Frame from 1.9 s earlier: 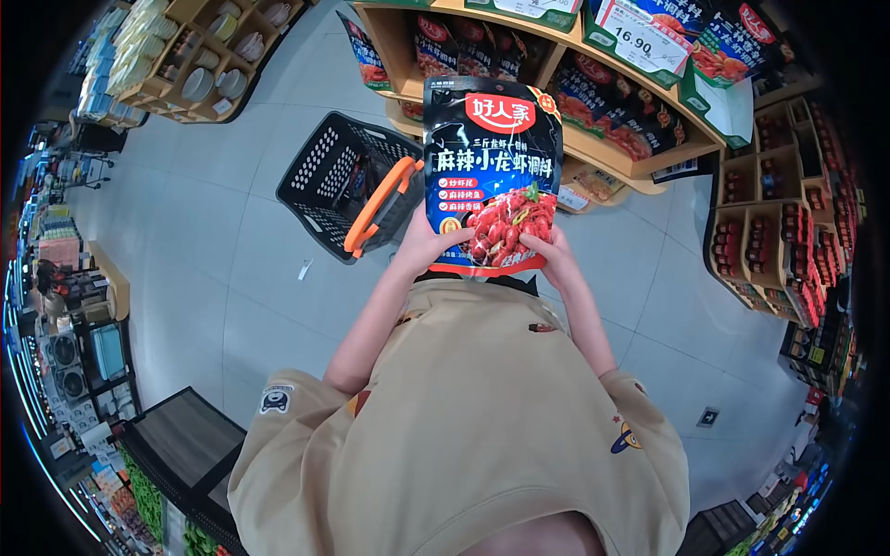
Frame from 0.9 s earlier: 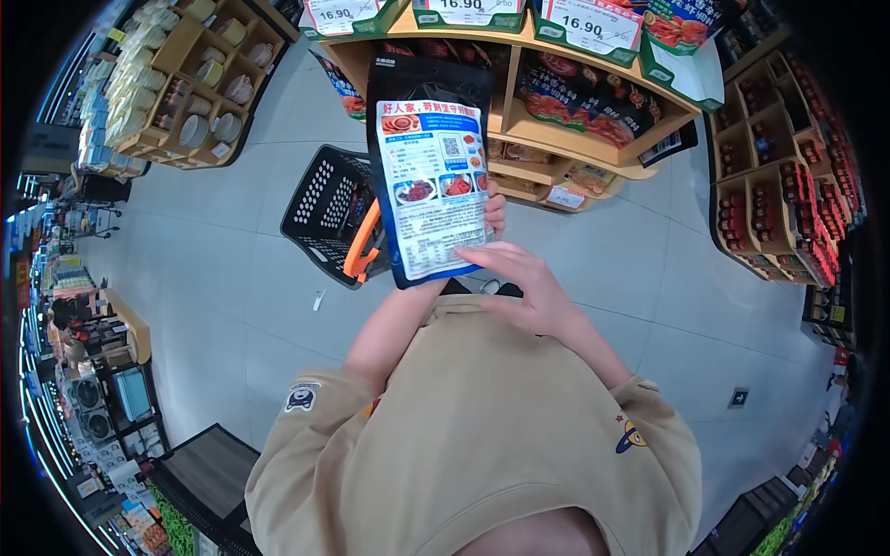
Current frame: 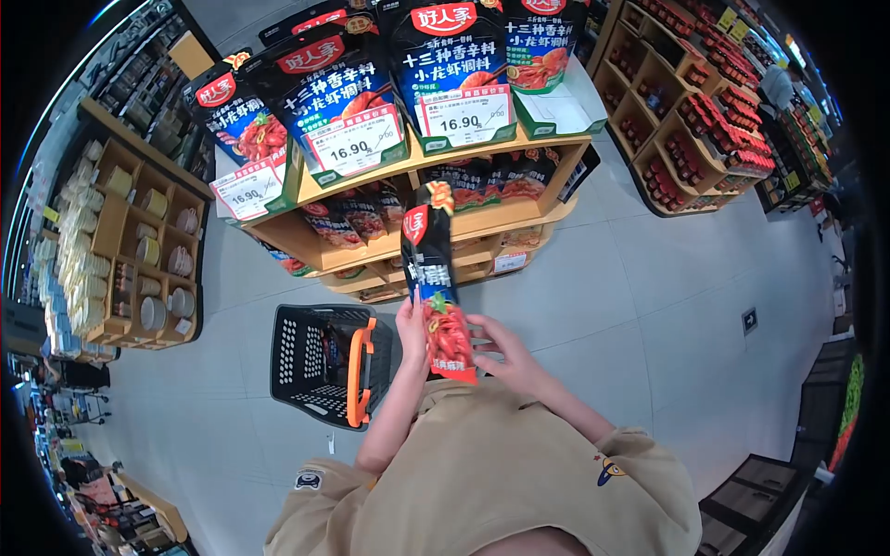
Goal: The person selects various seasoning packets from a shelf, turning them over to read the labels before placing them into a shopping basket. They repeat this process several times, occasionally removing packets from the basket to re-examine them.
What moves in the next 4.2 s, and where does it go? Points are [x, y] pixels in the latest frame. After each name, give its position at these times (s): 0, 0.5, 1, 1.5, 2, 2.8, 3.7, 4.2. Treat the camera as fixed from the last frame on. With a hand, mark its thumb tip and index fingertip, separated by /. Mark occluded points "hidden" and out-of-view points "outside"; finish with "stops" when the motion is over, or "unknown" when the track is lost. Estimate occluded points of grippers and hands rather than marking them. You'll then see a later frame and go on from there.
red-bottomed spicy crayfish seasoning packet: [437, 282] [452, 217] [401, 219] [389, 283] [263, 262] [213, 132] [231, 141] [216, 161]
left hand: [419, 298]/[430, 301] [391, 238]/[406, 246] [346, 246]/[357, 258] [334, 314]/[344, 327] [238, 302]/[241, 303] [177, 153]/[181, 161] [213, 172]/[213, 171] [209, 284]/[204, 277]
right hand: [471, 359]/[468, 319] [483, 267]/[489, 249] [431, 268]/[436, 255] [420, 337]/[424, 323] [309, 294]/[313, 290] [250, 120]/[267, 120] [261, 145]/[290, 113] [255, 278]/[239, 261]

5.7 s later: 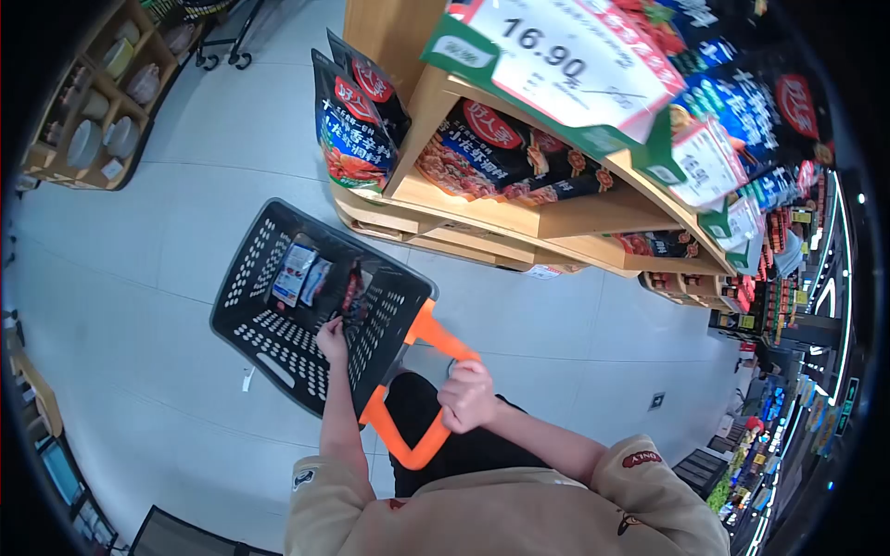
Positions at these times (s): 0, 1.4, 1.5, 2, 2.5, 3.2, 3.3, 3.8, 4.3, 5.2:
black shopping basket with orange handle: [323, 306] [423, 385] [429, 387] [456, 400] [477, 418] [501, 427] [505, 427] [509, 417] [546, 410] [586, 385]
green-bottomed thirteen-spice seasoning packet: [349, 295] [525, 555] outside [528, 548] outside [561, 555] outside outside outside [575, 506]
left hand: [340, 324]/[338, 319] [443, 507]/[450, 503] [443, 505]/[453, 502] [451, 491]/[460, 490] [474, 506]/[482, 502] [505, 507]/[514, 505] [501, 507]/[510, 504] [467, 503]/[477, 501] [423, 501]/[434, 498] [480, 451]/[490, 448]
right hand: [449, 407]/[455, 402] [547, 461]/[552, 458] [549, 467]/[553, 464] [552, 492]/[554, 492] [554, 510]/[555, 509] [533, 534]/[529, 534] [529, 534]/[524, 535] [514, 516]/[511, 519] [541, 492]/[533, 495] [596, 433]/[583, 436]

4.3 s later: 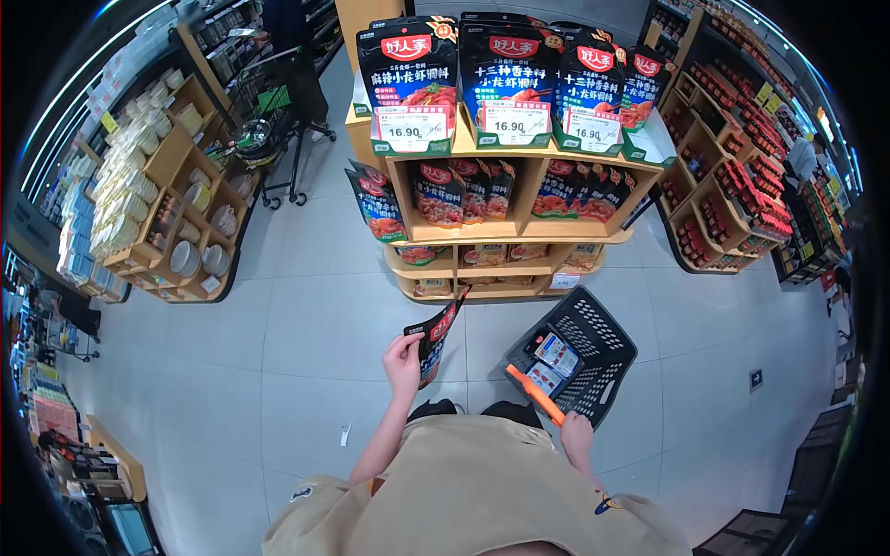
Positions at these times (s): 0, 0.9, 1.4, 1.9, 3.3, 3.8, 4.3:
black shopping basket with orange handle: [573, 357] [612, 335] [614, 328] stops
green-bottomed thirteen-spice seasoning packet: [434, 338] [477, 313] [538, 260] [548, 253] [525, 198] [522, 201] [520, 204]
left hand: [417, 340]/[422, 335] [456, 315]/[461, 312] [516, 263]/[521, 258] [524, 220]/[524, 210] [510, 240]/[501, 227] [508, 244]/[500, 230] [506, 244]/[499, 234]
right hand: [574, 413]/[573, 425] [617, 354]/[613, 368] [609, 313]/[617, 300] [556, 281]/[553, 270] [562, 208]/[555, 213] [560, 211]/[552, 217] [558, 216]/[549, 220]

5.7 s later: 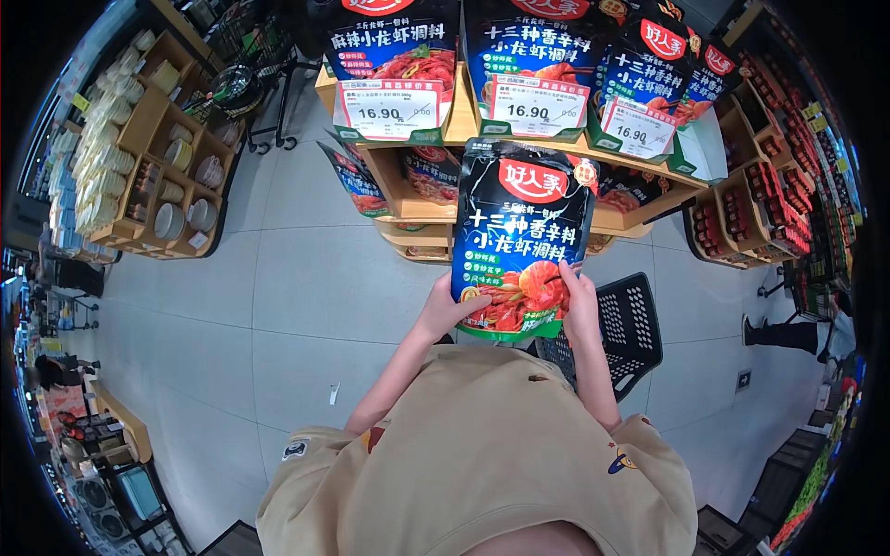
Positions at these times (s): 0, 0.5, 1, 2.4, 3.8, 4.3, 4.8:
green-bottomed thirteen-spice seasoning packet: [521, 239] [521, 238] [514, 235] [549, 288] [606, 346] hidden hidden
right hand: [565, 263]/[552, 267] [564, 262]/[552, 265] [559, 258]/[546, 261] [611, 305]/[649, 285] [611, 351]/[612, 354] [618, 304]/[611, 302] [713, 103]/[714, 90]

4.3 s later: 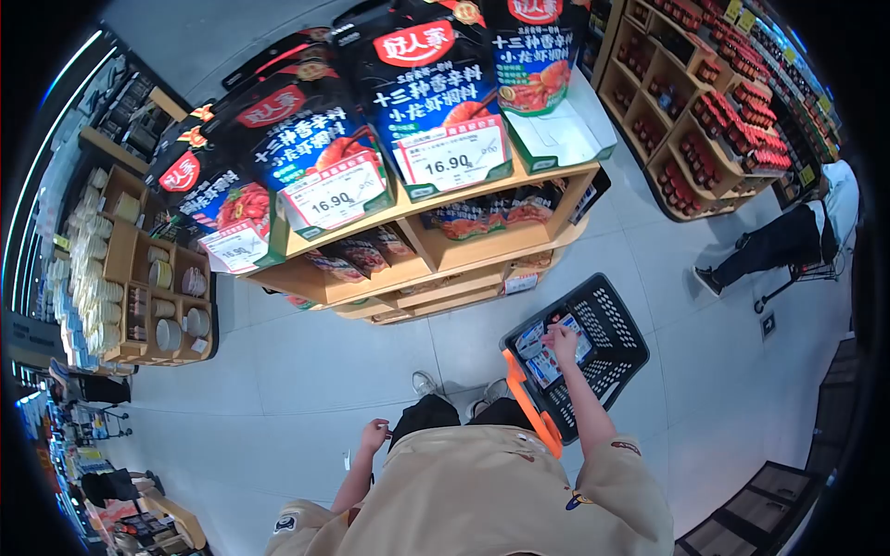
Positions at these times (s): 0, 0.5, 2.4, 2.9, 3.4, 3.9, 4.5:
green-bottomed thirteen-spice seasoning packet: [434, 95] [434, 95] [379, 156] [435, 201] [429, 219] [552, 328] [637, 335]
left hand: [385, 425]/[388, 422] [370, 411]/[372, 410] [353, 289]/[421, 323] [318, 345]/[313, 280] [376, 350]/[313, 307] [486, 346]/[529, 362] [547, 399]/[543, 394]
right hand: [555, 327]/[548, 327] [464, 83]/[465, 64] [139, 66]/[163, 64] [230, 109]/[218, 93] [377, 96]/[345, 76] [657, 278]/[659, 276] [643, 329]/[653, 339]

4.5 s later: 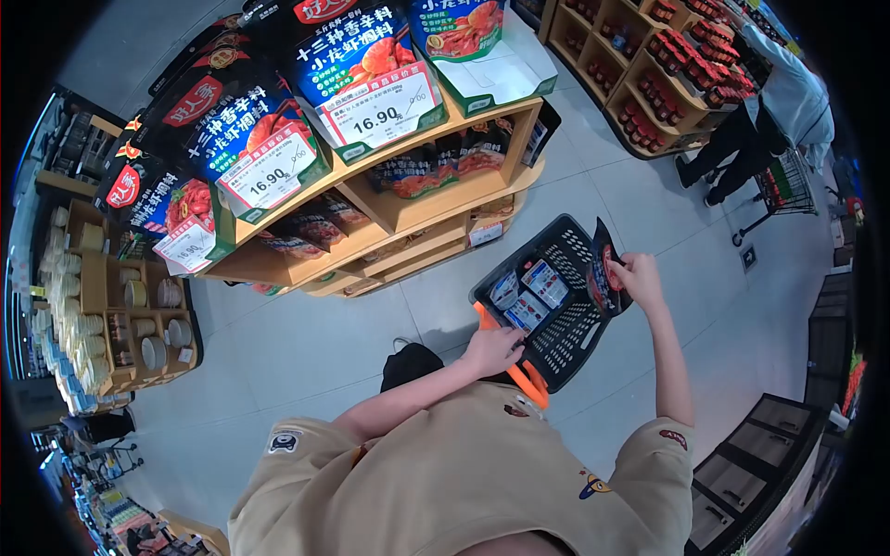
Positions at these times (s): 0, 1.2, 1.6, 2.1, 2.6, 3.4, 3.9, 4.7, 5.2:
black shopping basket with orange handle: [545, 300] [548, 257] [552, 274] [474, 338] stops
green-bottomed thirteen-spice seasoning packet: [606, 271] [521, 301] [519, 296] hidden hidden hidden hidden hidden hidden
green-bottomed thirteen-spice seasoning packet: [350, 58] [350, 58] [350, 58] [350, 58] [351, 44] [341, 2] outside [437, 166] [445, 186]
left hand: [520, 348]/[516, 343] [523, 342]/[514, 339] [527, 341]/[518, 338] [518, 329]/[522, 322] [365, 327]/[366, 322] [336, 361]/[340, 361] [334, 290]/[327, 258] [333, 298]/[359, 250] [356, 316]/[374, 266]
right hand: [612, 264]/[624, 274] [519, 319]/[518, 326] [516, 300]/[511, 305] [436, 112]/[433, 109] [308, 1]/outside outside unknown

